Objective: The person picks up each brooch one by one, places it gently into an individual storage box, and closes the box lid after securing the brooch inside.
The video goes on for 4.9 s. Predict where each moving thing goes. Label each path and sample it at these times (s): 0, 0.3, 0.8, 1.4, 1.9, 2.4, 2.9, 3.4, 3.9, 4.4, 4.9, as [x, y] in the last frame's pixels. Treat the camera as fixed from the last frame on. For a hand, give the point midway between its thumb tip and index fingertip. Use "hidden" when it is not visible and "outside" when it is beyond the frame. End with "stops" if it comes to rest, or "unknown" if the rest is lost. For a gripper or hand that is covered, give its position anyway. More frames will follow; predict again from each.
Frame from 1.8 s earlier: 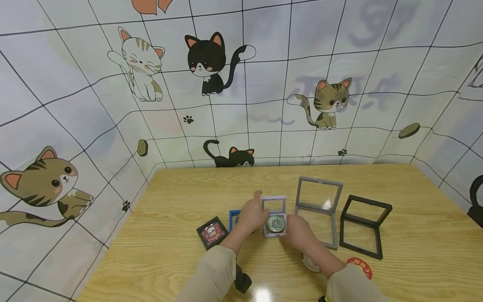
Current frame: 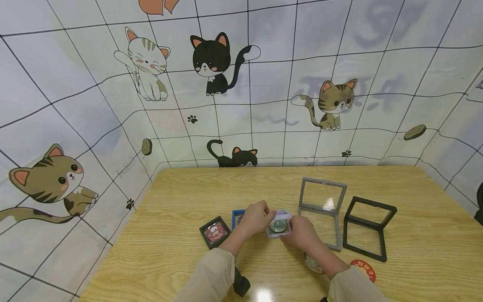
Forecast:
left hand: [275, 214] [276, 220] [277, 223] [278, 225] [278, 225] [278, 225] [278, 227] [302, 249] [311, 261] stops
right hand: [289, 236] [289, 234] [288, 235] [288, 234] [289, 234] [289, 234] [295, 234] [313, 243] [331, 267] [329, 266] [329, 262]

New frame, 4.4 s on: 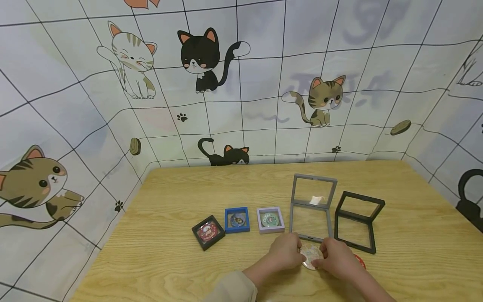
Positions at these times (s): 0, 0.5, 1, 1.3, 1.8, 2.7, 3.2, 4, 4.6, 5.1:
round cream and pink brooch: [311, 257] [312, 256] [311, 249] [311, 241] [312, 233] [311, 224] stops
left hand: [305, 255] [305, 253] [306, 244] [307, 235] [308, 226] [306, 218] [305, 221] [305, 224] stops
right hand: [321, 261] [321, 256] [322, 250] [322, 243] [323, 234] [321, 226] stops

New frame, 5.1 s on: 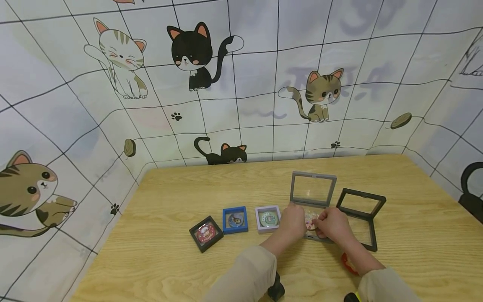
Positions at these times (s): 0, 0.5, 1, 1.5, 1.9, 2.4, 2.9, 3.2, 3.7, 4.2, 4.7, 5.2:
large gray display box: [311, 206] [311, 206] [311, 206] [311, 208] [311, 210] [311, 213] [311, 217] stops
left hand: [305, 223] [294, 197] [298, 185] [302, 185] [303, 187] [306, 191] [306, 196] [304, 204] [301, 213] [302, 216] [303, 225] [303, 233]
right hand: [319, 224] [326, 229] [324, 237] [325, 240] [326, 240] [326, 233] [329, 236] [331, 233] stops

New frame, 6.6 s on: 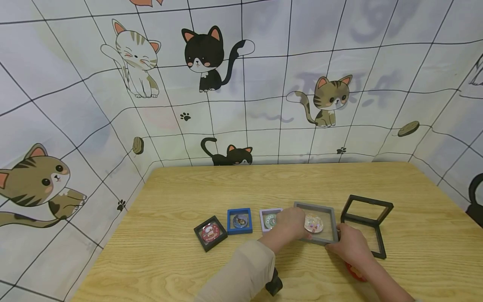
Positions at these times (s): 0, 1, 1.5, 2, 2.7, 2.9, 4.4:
round red brooch with yellow star: [357, 270] [357, 270] [359, 268] [356, 268] [353, 265] [352, 260] [364, 236]
left hand: [308, 233] [320, 242] [346, 268] [349, 273] [348, 268] [349, 259] [359, 230]
right hand: [337, 240] [345, 248] [367, 270] [362, 268] [363, 267] [363, 264] [374, 242]

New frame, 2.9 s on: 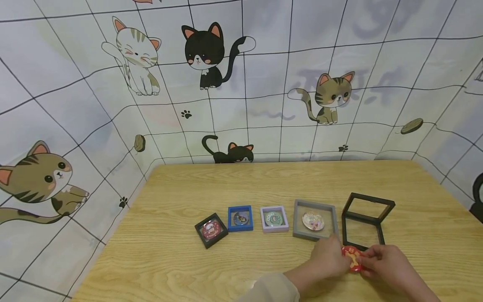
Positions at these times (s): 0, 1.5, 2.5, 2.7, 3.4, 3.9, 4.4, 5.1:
round red brooch with yellow star: [352, 258] [365, 235] stops
left hand: [349, 257] [360, 229] [363, 236] [364, 236] [363, 238] [350, 220] [348, 201] [358, 200]
right hand: [363, 262] [375, 240] [374, 239] [374, 239] [374, 241] [378, 241] unknown

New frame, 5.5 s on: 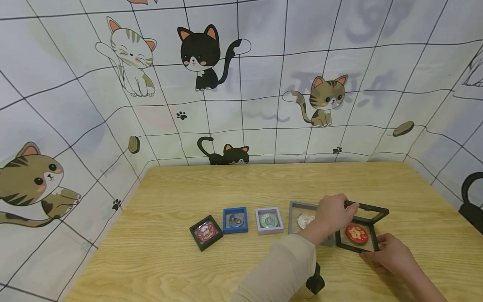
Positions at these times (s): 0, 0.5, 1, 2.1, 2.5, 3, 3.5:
left hand: [357, 205] [357, 213] [357, 227] [361, 244] stops

